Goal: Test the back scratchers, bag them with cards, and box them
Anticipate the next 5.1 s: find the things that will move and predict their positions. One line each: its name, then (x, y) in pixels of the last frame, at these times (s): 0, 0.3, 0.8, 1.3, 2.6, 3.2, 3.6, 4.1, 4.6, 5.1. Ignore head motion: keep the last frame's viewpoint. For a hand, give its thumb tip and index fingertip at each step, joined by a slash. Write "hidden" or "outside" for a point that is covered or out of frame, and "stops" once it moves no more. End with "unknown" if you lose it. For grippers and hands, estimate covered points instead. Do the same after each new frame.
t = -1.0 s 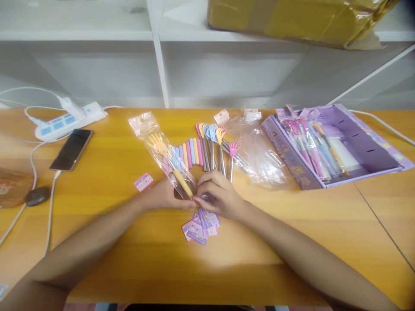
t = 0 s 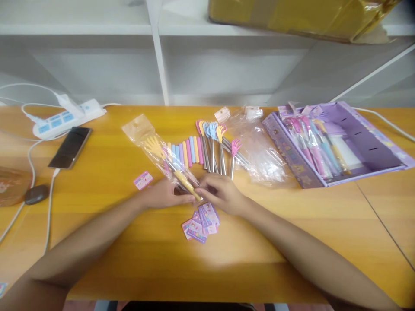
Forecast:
yellow back scratcher in clear bag: (166, 162) (168, 160) (172, 161) (179, 159) (193, 175) (184, 222) (182, 222) (177, 227) (177, 226) (179, 229)
purple printed card: hidden hidden hidden hidden hidden hidden (204, 213) (207, 218) (201, 200) (200, 166)
left hand: (196, 199)/(195, 195) (196, 196)/(197, 195) (197, 201)/(200, 196) (197, 201)/(199, 196) (197, 216)/(198, 207) (189, 174)/(187, 167) (185, 173)/(188, 171) (183, 168)/(181, 180) (176, 163)/(183, 174) (184, 168)/(190, 180)
right hand: (196, 190)/(202, 194) (199, 189)/(202, 194) (196, 199)/(209, 198) (198, 197)/(214, 198) (213, 189)/(204, 186) (186, 213)/(193, 208) (213, 217)/(204, 204) (207, 205)/(206, 209) (200, 192)/(201, 190) (207, 164)/(205, 164)

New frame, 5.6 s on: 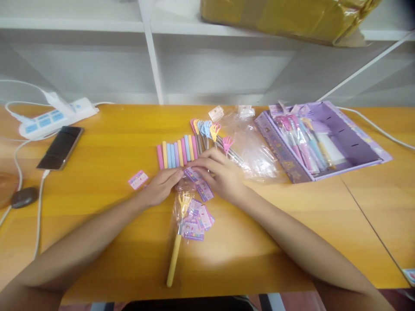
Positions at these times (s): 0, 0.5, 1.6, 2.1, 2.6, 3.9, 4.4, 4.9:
purple printed card: (191, 175) (193, 176) (193, 172) (191, 172) (191, 173) (189, 179) (187, 179) (186, 183)
left hand: (184, 171)/(187, 183) (189, 185)/(185, 187) unknown
right hand: (197, 167)/(189, 165) (195, 169)/(193, 167) (201, 166)/(199, 168) (206, 172)/(203, 172) (200, 172)/(196, 168) (198, 182)/(189, 172) (195, 179)/(192, 180) (194, 186)/(191, 183)

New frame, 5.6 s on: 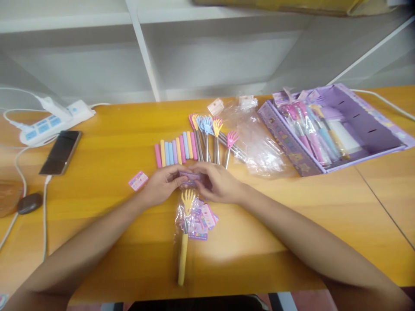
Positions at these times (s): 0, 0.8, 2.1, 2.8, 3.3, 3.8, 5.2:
yellow back scratcher in clear bag: (185, 229) (195, 225) (381, 86) (336, 109) (313, 120) (314, 128) (314, 128)
purple printed card: (189, 178) (188, 172) (408, 36) hidden hidden hidden hidden
pink telescopic back scratcher: (228, 154) (228, 154) (228, 154) (228, 154) (228, 154) (228, 154) (231, 145)
left hand: (189, 178)/(193, 174) (192, 193)/(191, 163) (173, 163)/(181, 164) (175, 164)/(183, 166) (176, 165)/(184, 166) (178, 168)/(184, 171) (156, 152)/(150, 144)
right hand: (197, 183)/(189, 170) (204, 166)/(201, 158) (357, 105)/(340, 116) unknown

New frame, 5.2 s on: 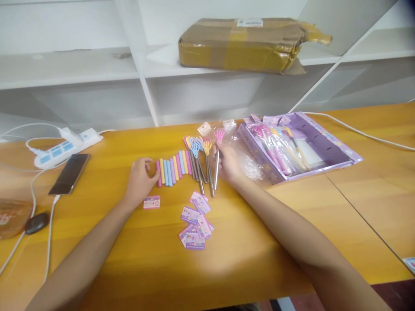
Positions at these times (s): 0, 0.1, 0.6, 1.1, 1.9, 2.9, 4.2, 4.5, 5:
pink telescopic back scratcher: (217, 162) (215, 167) (206, 160) (202, 167) (201, 168) (200, 170) (197, 179) (196, 183) (196, 184)
pink handle grip: (159, 174) (159, 174) (152, 168) (170, 182) (168, 181) (165, 182) (169, 187) (171, 189) (172, 191)
left hand: (157, 169)/(153, 163) (158, 171)/(153, 164) (153, 169)/(153, 161) (170, 183)/(179, 176) (171, 181)/(176, 177) (170, 182)/(175, 178) (174, 187)/(178, 184) (177, 190)/(181, 186) (178, 191)/(181, 186)
right hand: (216, 139)/(215, 153) (212, 144)/(212, 155) (216, 142)/(213, 154) (211, 148)/(210, 159) (215, 152)/(206, 165) (214, 156)/(205, 173) (203, 169)/(194, 186) (199, 174)/(190, 190) (197, 176)/(188, 193)

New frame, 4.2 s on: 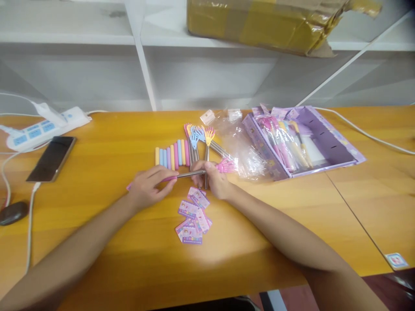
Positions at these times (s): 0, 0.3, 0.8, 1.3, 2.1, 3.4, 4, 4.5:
pink telescopic back scratcher: (200, 173) (199, 176) (197, 178) (199, 174) (183, 150) (191, 137) (184, 159) (186, 190)
pink handle grip: (166, 179) (169, 182) (169, 183) (168, 181) (115, 159) (75, 147) (122, 166) (146, 192)
left hand: (172, 179)/(177, 176) (175, 183)/(180, 178) (176, 184)/(180, 179) (177, 186)/(173, 175) (131, 150)/(119, 168) (59, 141)/(71, 149) (121, 154)/(121, 171) (145, 175)/(151, 197)
right hand: (207, 161)/(194, 180) (202, 166)/(190, 184) (199, 168)/(187, 186) (206, 161)/(193, 178) (233, 130)/(214, 150) (296, 114)/(283, 126) (242, 135)/(217, 154) (219, 170)/(181, 179)

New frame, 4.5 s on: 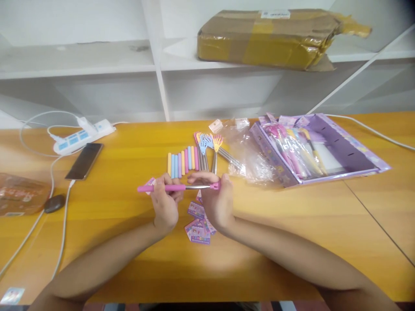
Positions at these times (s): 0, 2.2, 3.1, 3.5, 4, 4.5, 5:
pink telescopic back scratcher: (196, 187) (187, 136) (200, 155) (198, 176) (198, 175) (199, 156) (204, 124)
pink handle grip: (161, 187) (102, 142) (154, 162) (165, 173) (164, 174) (151, 163) (81, 132)
left hand: (162, 172)/(166, 193) (104, 133)/(105, 148) (160, 150)/(156, 171) (168, 158)/(167, 183) (175, 161)/(166, 183) (162, 153)/(150, 173) (94, 127)/(86, 141)
right hand: (225, 171)/(192, 178) (283, 120)/(280, 138) (241, 138)/(236, 159) (216, 167)/(216, 186) (214, 165)/(216, 183) (240, 142)/(235, 164) (326, 115)/(322, 126)

